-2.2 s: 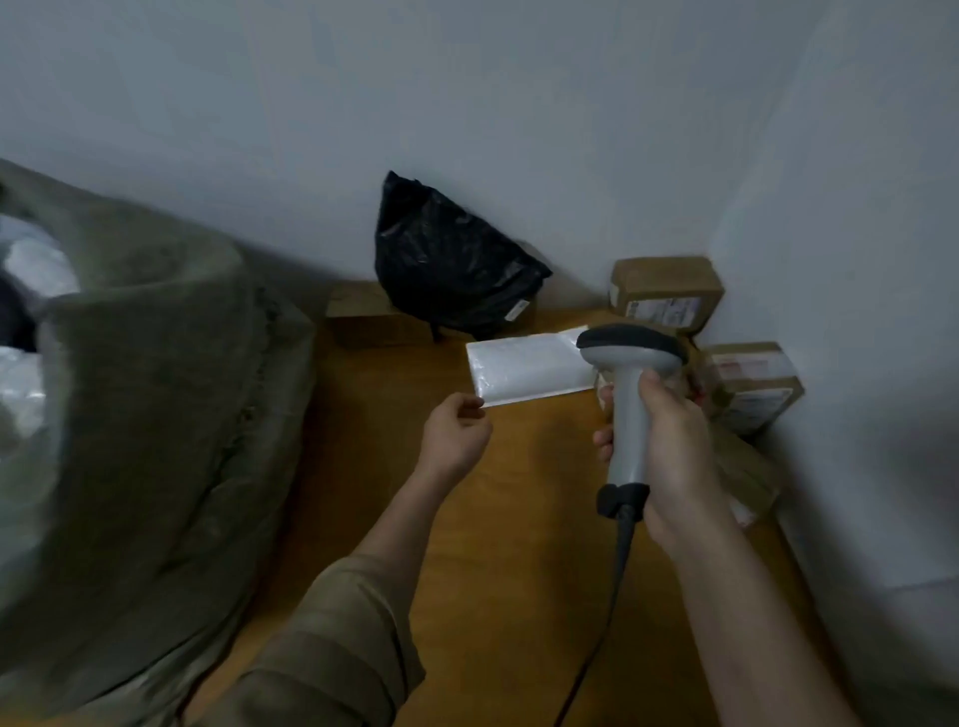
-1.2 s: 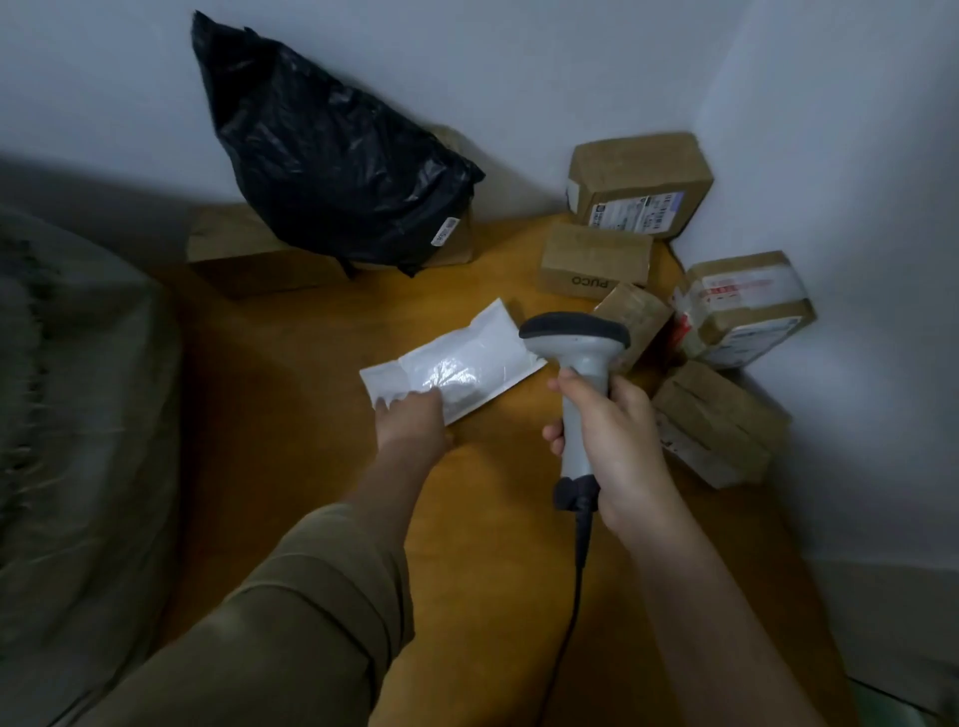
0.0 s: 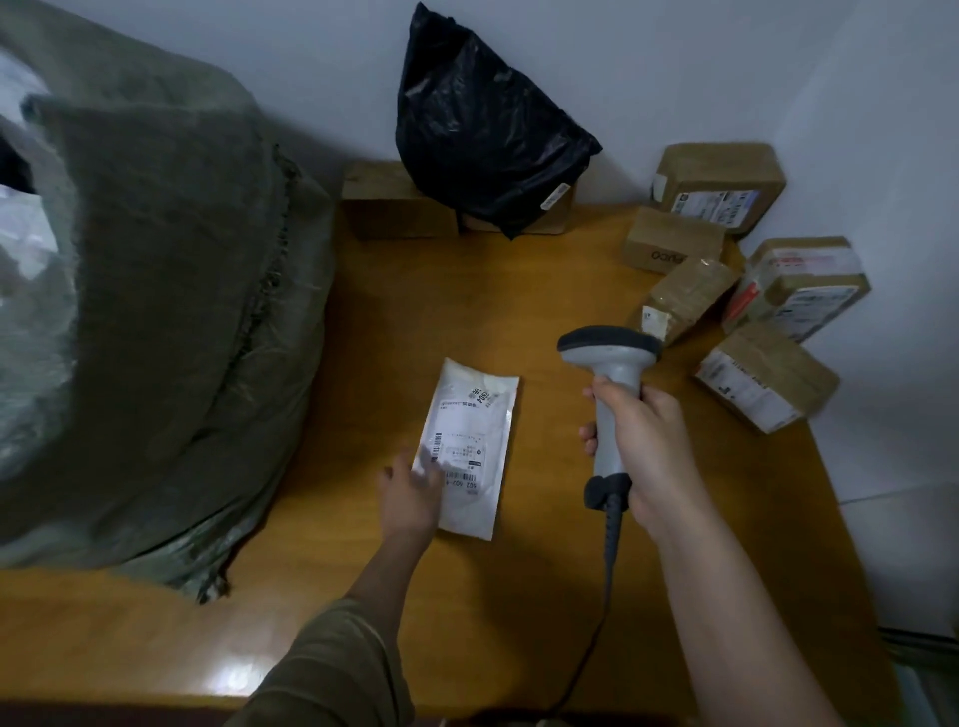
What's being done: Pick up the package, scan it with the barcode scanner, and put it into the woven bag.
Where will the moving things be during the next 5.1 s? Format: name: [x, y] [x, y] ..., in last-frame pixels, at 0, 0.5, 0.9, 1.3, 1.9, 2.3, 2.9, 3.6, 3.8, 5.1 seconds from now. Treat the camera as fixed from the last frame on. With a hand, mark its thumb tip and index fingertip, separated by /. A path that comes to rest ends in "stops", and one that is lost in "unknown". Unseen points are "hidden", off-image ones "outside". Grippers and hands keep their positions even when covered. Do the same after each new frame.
gray corded barcode scanner: [614, 402] [631, 400] [624, 388] [584, 375] [571, 383] [560, 402] [603, 431] [610, 414] [616, 396] [568, 334]
white plastic mailer: [469, 447] [490, 427] [486, 404] [478, 402] [490, 413] [483, 433] [492, 448] [491, 446] [465, 445] [407, 388]
left hand: [436, 460]/[408, 452] [445, 434]/[427, 395] [525, 466]/[507, 424] [516, 469]/[507, 419] [504, 474]/[488, 430] [504, 524]/[495, 463] [495, 536]/[488, 471] [481, 508]/[478, 465] [449, 472]/[428, 447] [457, 428]/[428, 429]
right hand: [592, 375]/[584, 382] [606, 377]/[600, 387] [608, 356]/[594, 382] [579, 339]/[556, 370] [566, 342]/[539, 385] [554, 361]/[526, 403] [594, 371]/[559, 429] [607, 349]/[577, 407] [611, 337]/[584, 388] [547, 252]/[515, 329]

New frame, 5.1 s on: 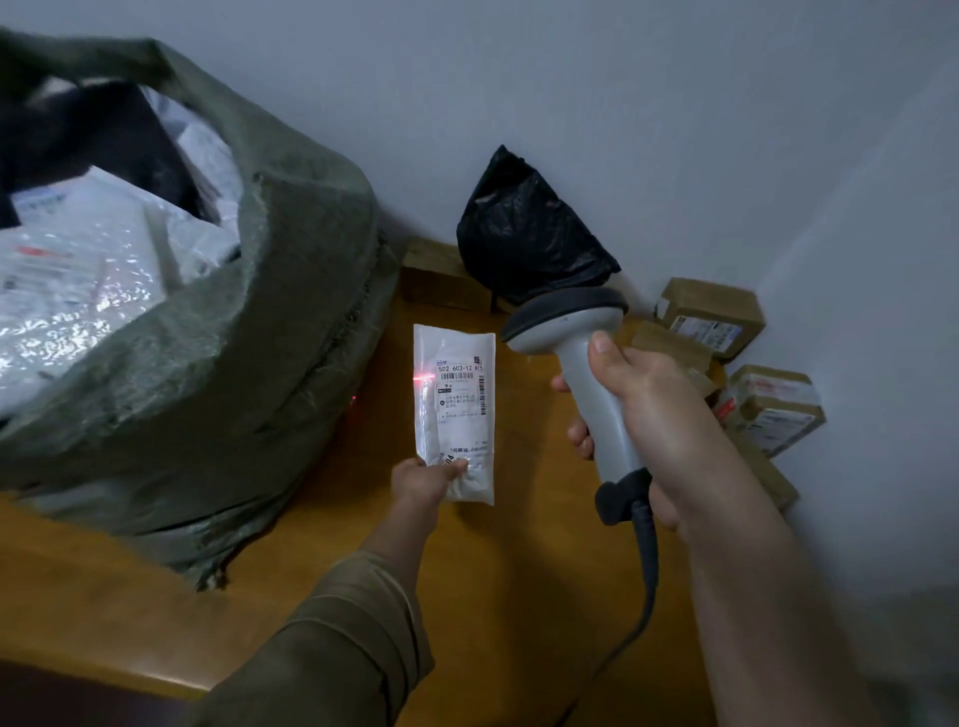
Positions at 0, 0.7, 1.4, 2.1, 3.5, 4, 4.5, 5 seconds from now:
gray corded barcode scanner: [592, 384] [481, 290] [510, 329] [697, 355] [639, 422] [603, 444] [575, 445] [574, 451]
white plastic mailer: [454, 412] [287, 243] outside hidden hidden hidden hidden hidden
black plastic mailer: [527, 232] [527, 232] [527, 232] [527, 232] [516, 428] [515, 436] [503, 434] [502, 426]
left hand: [470, 466]/[444, 463] [301, 317]/[305, 318] [219, 241]/[181, 201] [552, 299]/[564, 266] [511, 501]/[508, 457] [496, 486]/[482, 436] [490, 494]/[453, 428] [470, 482]/[462, 412]
right hand: [588, 328]/[555, 376] [500, 222]/[429, 247] [491, 282]/[467, 304] [675, 333]/[677, 333] [618, 409]/[621, 408] [581, 431]/[584, 432] [555, 453]/[570, 433] [554, 451]/[575, 437]

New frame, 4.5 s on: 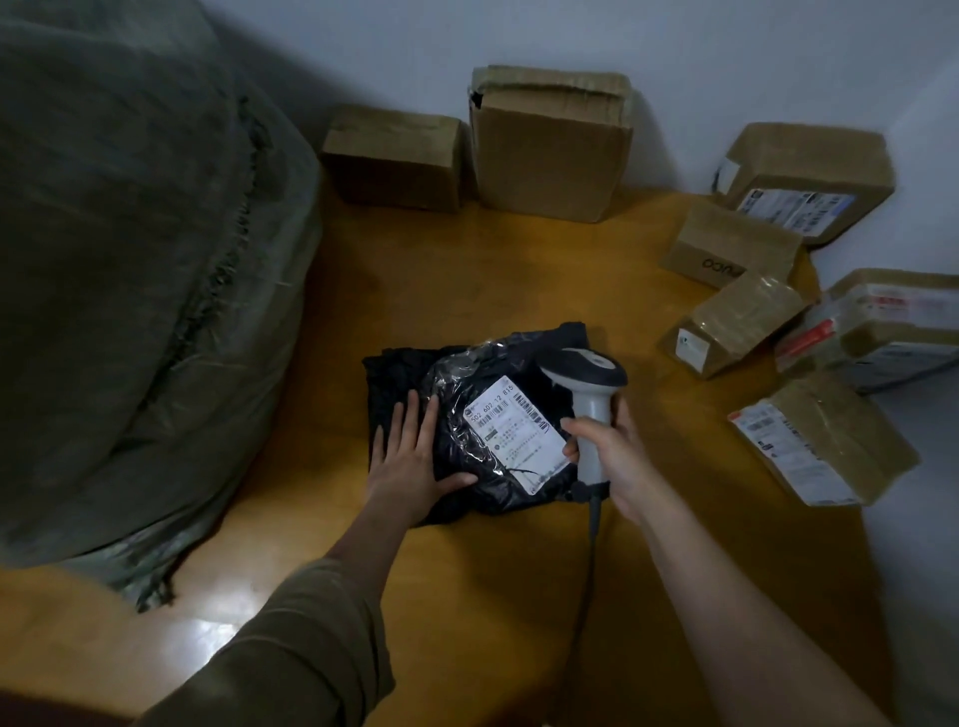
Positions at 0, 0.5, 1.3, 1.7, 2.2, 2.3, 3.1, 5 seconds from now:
gray corded barcode scanner: [589, 412] [586, 423] [593, 533] [631, 617] [657, 625] [657, 623] [678, 586] hidden
black plastic mailer: [477, 424] [468, 424] [406, 575] [406, 575] [406, 575] [406, 575] [438, 484] outside
left hand: [479, 474]/[427, 392] [455, 458]/[434, 373] [518, 596]/[509, 527] [516, 598]/[508, 529] [516, 599]/[508, 528] [517, 596]/[509, 526] [417, 504]/[381, 504] outside
right hand: [559, 427]/[582, 392] [557, 430]/[589, 398] [573, 486]/[549, 516] [612, 547]/[576, 583] [641, 560]/[596, 577] [638, 559]/[594, 559] [655, 519]/[609, 541] unknown

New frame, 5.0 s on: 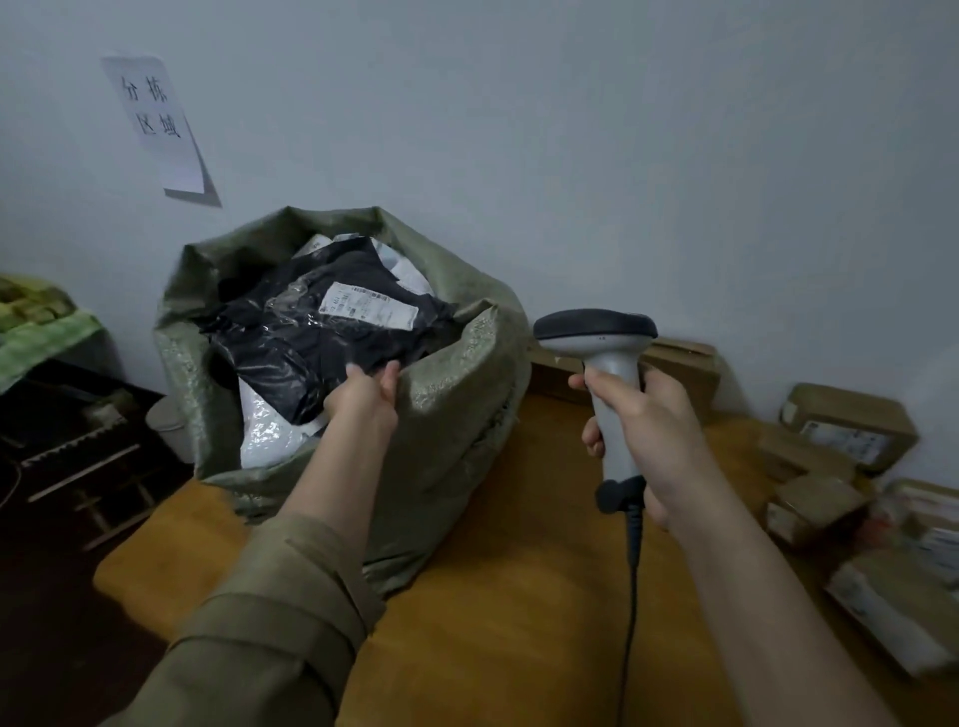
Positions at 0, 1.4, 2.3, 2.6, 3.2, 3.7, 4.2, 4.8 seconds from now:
gray corded barcode scanner: [611, 393] [788, 460] [759, 476] [748, 488] [737, 569] [730, 585] [753, 592] [778, 554]
black plastic mailer: [322, 325] hidden hidden hidden [370, 318] stops
large flat cardboard box: [677, 375] [673, 367] [649, 453] [635, 488] [620, 564] [611, 575] [611, 573] [627, 571]
left hand: [358, 366]/[371, 370] [676, 394]/[680, 349] [679, 492]/[661, 465] [671, 550]/[650, 505] [622, 639]/[633, 626] [557, 658]/[589, 598] [576, 634]/[571, 564] [586, 627]/[589, 578]
right hand: [584, 367]/[579, 373] [775, 438]/[768, 446] [745, 454]/[739, 461] [731, 465]/[725, 472] [715, 540]/[709, 549] [710, 556]/[701, 564] [745, 556]/[724, 569] [763, 520]/[747, 537]

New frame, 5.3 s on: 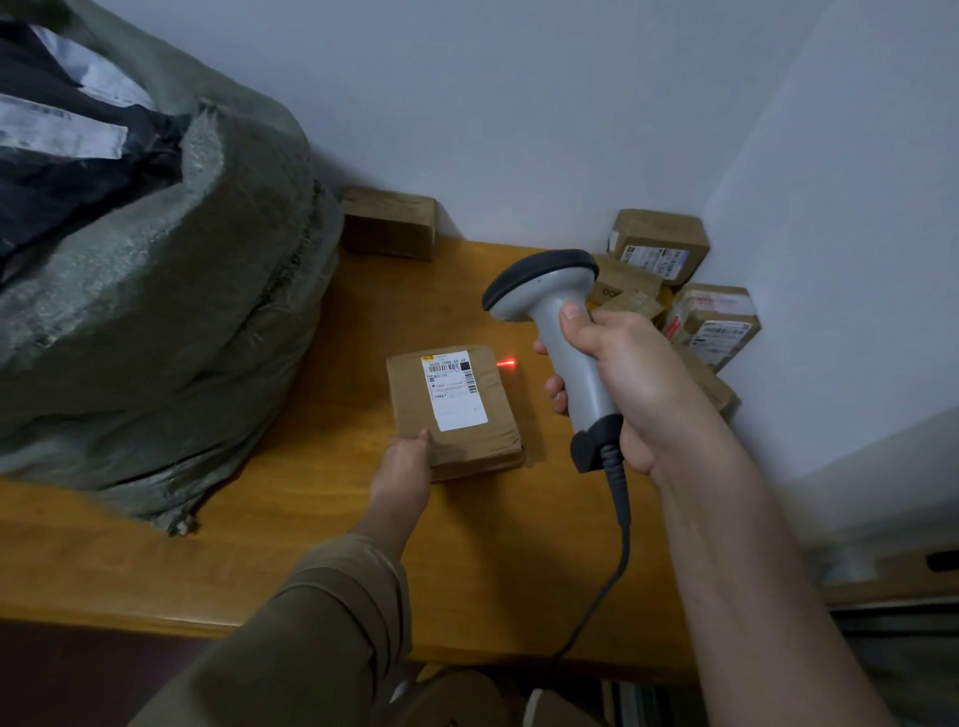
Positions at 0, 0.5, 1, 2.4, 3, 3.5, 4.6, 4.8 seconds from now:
gray corded barcode scanner: [566, 342] [581, 346] [583, 354] [562, 430] [537, 309] [606, 147] [190, 71] [198, 88]
large flat cardboard box: [454, 409] [452, 416] [452, 414] [473, 419] [444, 328] [421, 270] outside outside
left hand: [420, 459]/[422, 429] [430, 439]/[396, 433] [423, 444]/[417, 461] [452, 457]/[456, 454] [431, 371]/[394, 364] [407, 318]/[364, 311] outside outside
right hand: [553, 305]/[535, 335] [567, 303]/[550, 329] [572, 310]/[552, 343] [536, 427]/[549, 417] [533, 279]/[516, 296] [603, 71]/[564, 123] outside/[156, 64] [132, 26]/[170, 80]

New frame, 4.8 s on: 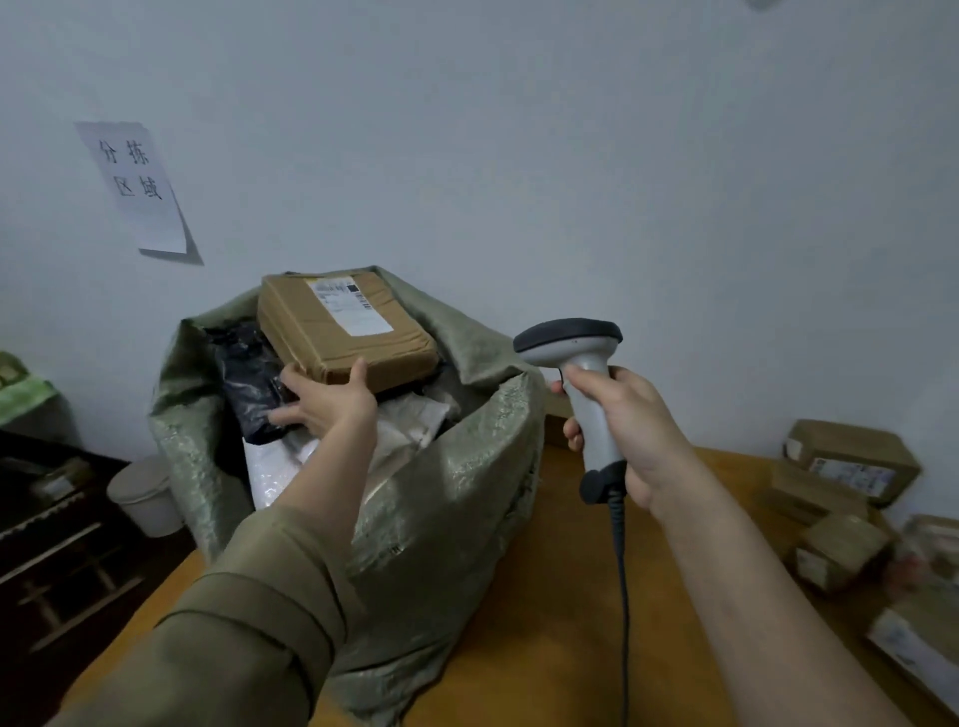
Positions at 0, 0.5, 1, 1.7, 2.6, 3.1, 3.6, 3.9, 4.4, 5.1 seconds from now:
gray corded barcode scanner: [586, 394] [766, 427] outside [934, 540] [866, 582] [849, 576] [843, 583] [810, 569] [844, 562] [892, 576]
large flat cardboard box: [346, 328] [406, 340] hidden hidden hidden hidden hidden hidden hidden hidden
small taped cardboard box: [841, 552] [841, 552] [841, 552] [766, 547] [658, 551] [660, 568] [644, 565] [655, 566] [665, 570] [667, 567]
left hand: [360, 362]/[303, 371] [575, 360]/[570, 350] [836, 534]/[799, 502] [772, 553]/[725, 537] [695, 586]/[653, 555] [636, 587]/[646, 589] [693, 592]/[621, 582] [698, 601]/[637, 588] [712, 610]/[636, 586] [713, 608]/[626, 578]
right hand: [563, 365]/[556, 383] [743, 407]/[742, 412] [957, 522]/[950, 524] [897, 522]/[893, 524] [826, 565]/[833, 574] [809, 558]/[818, 568] [803, 566]/[817, 581] [775, 556]/[780, 566] [801, 551]/[819, 564] [843, 566]/[861, 582]

